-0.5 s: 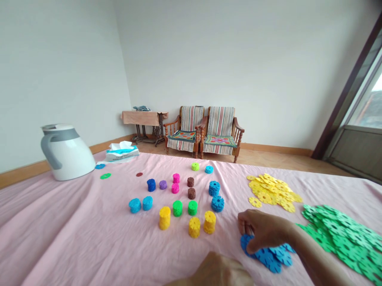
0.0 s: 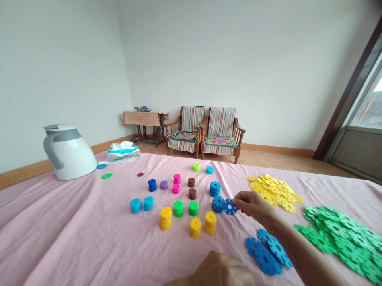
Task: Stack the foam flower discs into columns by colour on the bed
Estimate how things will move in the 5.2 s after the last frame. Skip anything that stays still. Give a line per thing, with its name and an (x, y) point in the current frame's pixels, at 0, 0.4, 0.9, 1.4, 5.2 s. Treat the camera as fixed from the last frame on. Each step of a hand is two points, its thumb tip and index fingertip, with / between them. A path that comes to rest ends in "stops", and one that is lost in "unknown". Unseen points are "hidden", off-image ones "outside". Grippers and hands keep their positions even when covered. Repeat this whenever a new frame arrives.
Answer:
blue foam flower disc: (230, 207) (218, 198) (218, 201) (218, 201) hidden
blue foam flower disc: hidden hidden hidden (252, 246) (216, 201)
left hand: outside (203, 193)/(203, 198) (227, 239)/(228, 249) outside unknown
right hand: (232, 204)/(236, 209) (224, 198)/(225, 202) (236, 201)/(236, 203) (259, 255)/(248, 238) (215, 207)/(214, 200)

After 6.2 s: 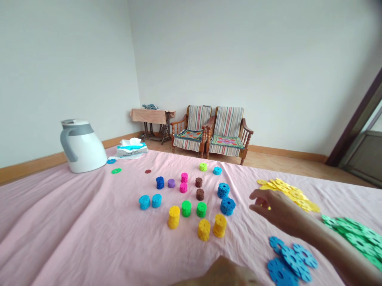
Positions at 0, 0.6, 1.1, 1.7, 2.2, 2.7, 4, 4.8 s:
blue foam flower disc: (276, 243) (276, 243) (276, 243) (279, 242) (239, 195) (245, 243) (228, 198) (229, 199)
right hand: (252, 207)/(250, 203) (244, 214)/(233, 215) (272, 221)/(270, 225) (282, 241)/(281, 240) (243, 197)/(244, 200) (252, 247)/(253, 247) (232, 213)/(233, 195) (241, 213)/(239, 196)

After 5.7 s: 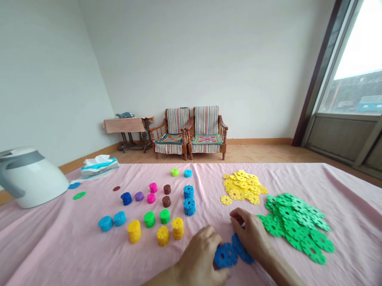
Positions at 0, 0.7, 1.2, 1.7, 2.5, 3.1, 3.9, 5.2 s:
blue foam flower disc: (223, 256) (189, 201) stops
blue foam flower disc: hidden hidden hidden hidden (231, 254) (229, 260) (183, 181) (188, 188)
left hand: (227, 275)/(224, 257) (189, 207)/(191, 198) (189, 209)/(192, 201) (190, 210)/(193, 201) (240, 280)/(231, 258) (231, 278)/(230, 252) (185, 187)/(187, 180) (187, 191)/(193, 186)
right hand: (235, 219)/(231, 221) (197, 214)/(197, 199) (193, 214)/(193, 198) (194, 215)/(192, 201) (236, 206)/(232, 206) (234, 210)/(230, 212) (209, 210)/(204, 206) (208, 199)/(203, 198)

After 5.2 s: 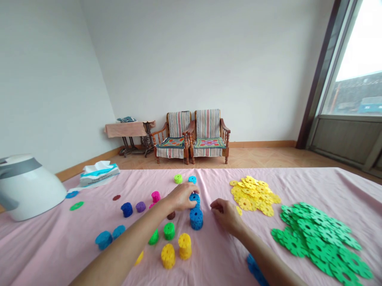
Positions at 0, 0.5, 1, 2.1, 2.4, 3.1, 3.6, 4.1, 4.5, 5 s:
blue foam flower disc: hidden hidden (265, 274) (250, 272) (246, 278) (194, 208) (196, 213) stops
left hand: (193, 201)/(200, 195) (248, 279)/(252, 262) outside/(271, 270) outside/(253, 269) outside/(246, 274) (193, 214)/(199, 205) (195, 221)/(202, 211) (207, 228)/(214, 219) (239, 285)/(236, 266) (228, 258)/(225, 235)
right hand: (217, 210)/(211, 208) (248, 213)/(245, 213) (254, 216)/(250, 216) (285, 276)/(264, 251) outside/(247, 249) (238, 235)/(233, 229) (241, 238)/(235, 237) (241, 234)/(235, 234) (246, 229)/(242, 231) (246, 231)/(241, 232)

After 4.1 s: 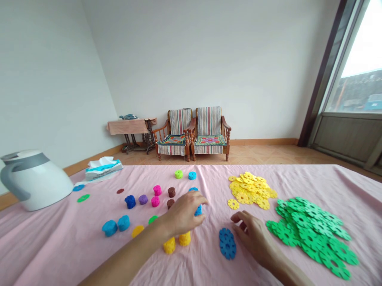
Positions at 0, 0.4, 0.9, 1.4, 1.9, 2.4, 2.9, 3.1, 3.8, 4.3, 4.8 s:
blue foam flower disc: (226, 235) (227, 238) (222, 233) (194, 188) stops
blue foam flower disc: hidden hidden hidden (226, 236) (226, 236) (227, 239) (226, 240) (214, 218) (196, 204) stops
left hand: (205, 218)/(211, 210) (233, 269)/(231, 252) (224, 244)/(221, 224) (195, 194)/(194, 186) (194, 196)/(194, 188) (228, 254)/(231, 242) (232, 262)/(230, 241) (221, 237)/(218, 216) (198, 215)/(199, 203) (210, 224)/(208, 207) (238, 266)/(232, 252)

